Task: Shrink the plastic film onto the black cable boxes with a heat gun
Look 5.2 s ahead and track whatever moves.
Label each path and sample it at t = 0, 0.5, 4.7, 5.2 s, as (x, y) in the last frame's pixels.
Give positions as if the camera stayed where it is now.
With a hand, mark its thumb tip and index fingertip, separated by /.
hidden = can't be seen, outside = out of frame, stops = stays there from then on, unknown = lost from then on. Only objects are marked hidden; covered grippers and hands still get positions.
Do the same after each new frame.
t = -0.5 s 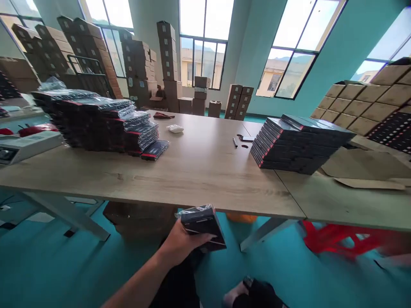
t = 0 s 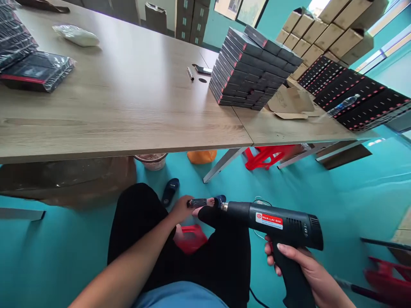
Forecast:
black heat gun: (277, 226) (253, 213) (225, 216) (237, 208)
film-wrapped black cable box: (184, 196) (199, 208) (176, 204) (183, 204)
right hand: (276, 240)/(265, 238) (251, 229)/(245, 229) (225, 232)/(220, 232) (233, 219)/(228, 221)

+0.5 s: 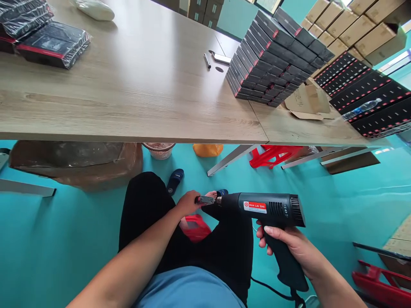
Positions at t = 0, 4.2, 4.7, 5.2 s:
black heat gun: (265, 210) (236, 210) (247, 204) (243, 194)
film-wrapped black cable box: (205, 200) (184, 194) (191, 195) (192, 198)
left hand: (205, 204)/(201, 203) (185, 177)/(191, 182) (187, 179)/(200, 185) (193, 182)/(201, 188)
right hand: (264, 225)/(255, 224) (237, 225)/(231, 225) (243, 213)/(237, 215) (240, 207)/(234, 209)

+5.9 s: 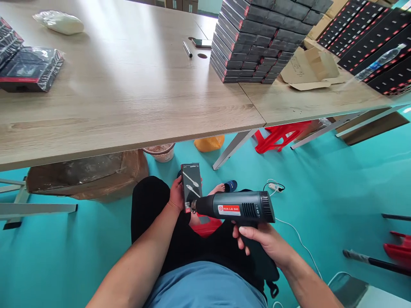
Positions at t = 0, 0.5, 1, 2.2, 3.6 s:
black heat gun: (238, 208) (257, 187) (244, 181) (227, 200) (241, 200)
film-wrapped black cable box: (191, 186) (197, 193) (196, 196) (198, 190) (193, 187)
left hand: (184, 175)/(197, 174) (191, 179)/(204, 182) (194, 181)/(202, 184) (193, 180)/(202, 182) (185, 175)/(198, 174)
right hand: (237, 224)/(232, 226) (254, 198)/(248, 198) (240, 196)/(235, 199) (229, 222)/(234, 223) (239, 225)/(241, 230)

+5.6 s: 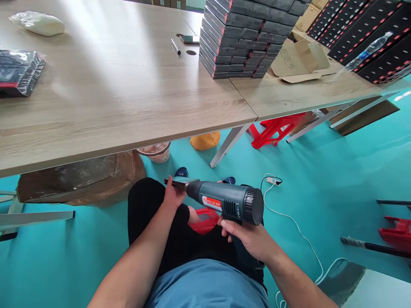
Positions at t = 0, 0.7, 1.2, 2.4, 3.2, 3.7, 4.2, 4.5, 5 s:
black heat gun: (225, 200) (249, 193) (253, 200) (230, 200) (255, 187) (249, 181) (221, 198) (241, 171) (231, 203)
film-wrapped black cable box: (180, 181) (185, 185) (187, 184) (192, 191) (190, 193) (192, 194) (193, 192) (193, 191) (188, 186)
left hand: (172, 175)/(184, 173) (178, 178)/(186, 174) (182, 184)/(183, 179) (188, 185)/(190, 183) (187, 180)/(202, 182) (191, 181)/(203, 187) unknown
right hand: (225, 217)/(223, 222) (246, 207)/(240, 207) (252, 217)/(246, 217) (235, 219)/(238, 223) (253, 199)/(246, 198) (247, 195)/(240, 196) (225, 216)/(227, 215) (238, 195)/(239, 201) (238, 221)/(238, 225)

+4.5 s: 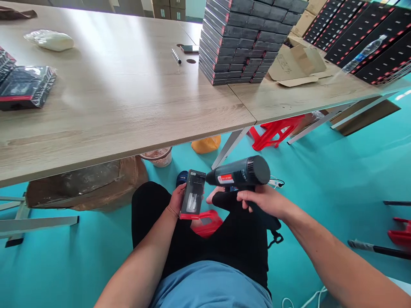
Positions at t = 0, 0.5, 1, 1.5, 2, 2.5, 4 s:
black heat gun: (239, 174) (230, 206) (227, 197) (227, 194) (249, 197) (243, 206) (236, 212)
film-wrapped black cable box: (193, 194) (188, 190) (180, 186) (181, 185) (185, 188) (186, 187) (191, 193)
left hand: (187, 183)/(200, 183) (182, 180)/(193, 179) (174, 181)/(183, 179) (175, 181)/(181, 177) (178, 185)/(182, 178) (180, 187)/(183, 181) (186, 189)/(190, 186)
right hand: (236, 198)/(238, 203) (237, 223)/(237, 227) (225, 215)/(222, 217) (223, 211)/(220, 213) (245, 213)/(240, 212) (242, 221)/(237, 221) (239, 234)/(242, 239)

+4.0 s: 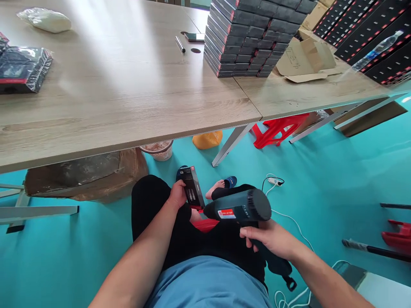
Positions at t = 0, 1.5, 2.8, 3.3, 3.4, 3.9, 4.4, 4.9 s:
black heat gun: (238, 208) (237, 186) (243, 185) (244, 180) (257, 180) (231, 188) (251, 182) (244, 177)
film-wrapped black cable box: (192, 187) (198, 185) (200, 186) (198, 182) (200, 182) (189, 184) (200, 183) (192, 190)
left hand: (187, 184)/(191, 181) (196, 191)/(198, 182) (193, 189)/(199, 182) (191, 187)/(196, 179) (190, 187)/(195, 179) (192, 187)/(196, 180) (191, 187)/(195, 179) (187, 181)/(190, 180)
right hand: (240, 230)/(243, 235) (234, 209)/(234, 213) (237, 204)/(234, 204) (241, 200)/(239, 201) (247, 196)/(244, 198) (232, 206)/(228, 205) (243, 200)/(240, 200) (243, 196)/(237, 196)

